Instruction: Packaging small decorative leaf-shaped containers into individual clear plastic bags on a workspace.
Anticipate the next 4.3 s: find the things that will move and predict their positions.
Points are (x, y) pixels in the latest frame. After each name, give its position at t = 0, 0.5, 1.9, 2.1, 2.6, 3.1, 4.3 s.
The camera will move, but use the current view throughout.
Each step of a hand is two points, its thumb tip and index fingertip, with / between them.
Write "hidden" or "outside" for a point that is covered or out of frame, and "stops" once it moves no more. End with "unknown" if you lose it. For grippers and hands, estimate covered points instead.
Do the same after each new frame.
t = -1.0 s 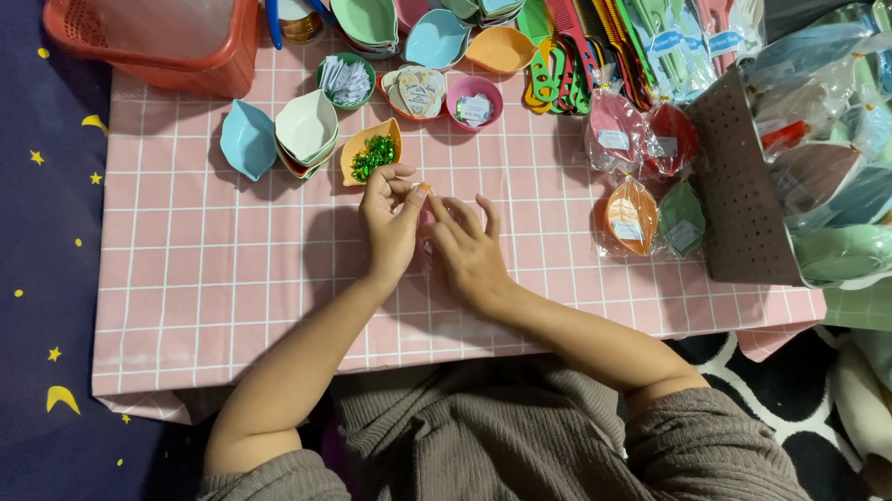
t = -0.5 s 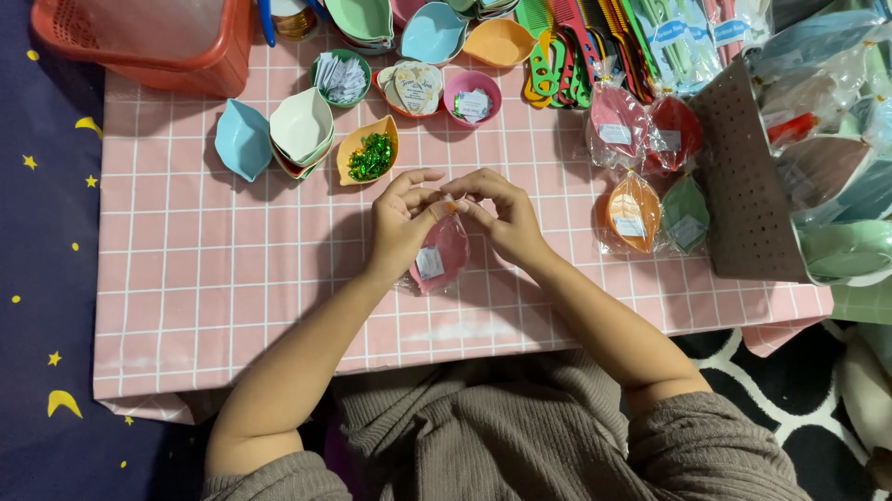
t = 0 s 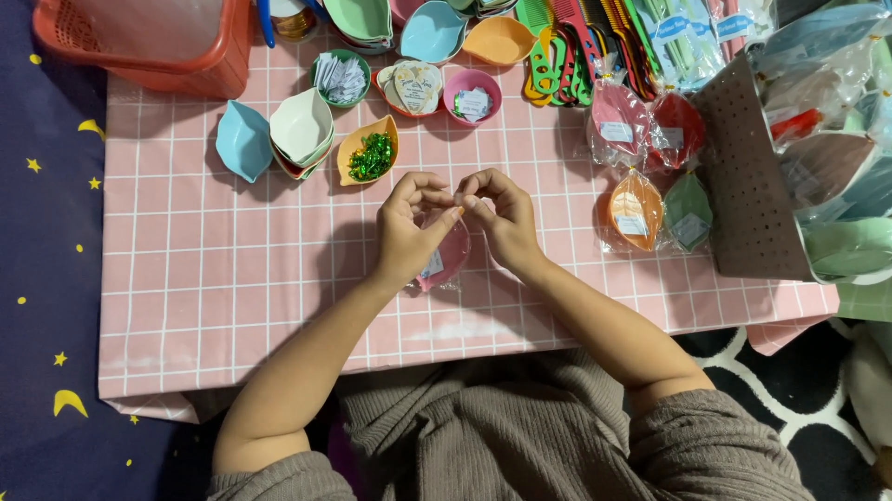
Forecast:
left hand: (458, 210)/(443, 185) (455, 205)/(437, 191) (441, 190)/(441, 194) (447, 194)/(447, 191) stops
right hand: (461, 196)/(463, 196) (465, 196)/(468, 197) (448, 209)/(467, 177) (452, 203)/(474, 177) (455, 194)/(462, 187) (462, 194)/(462, 196) (459, 190)/(458, 188)

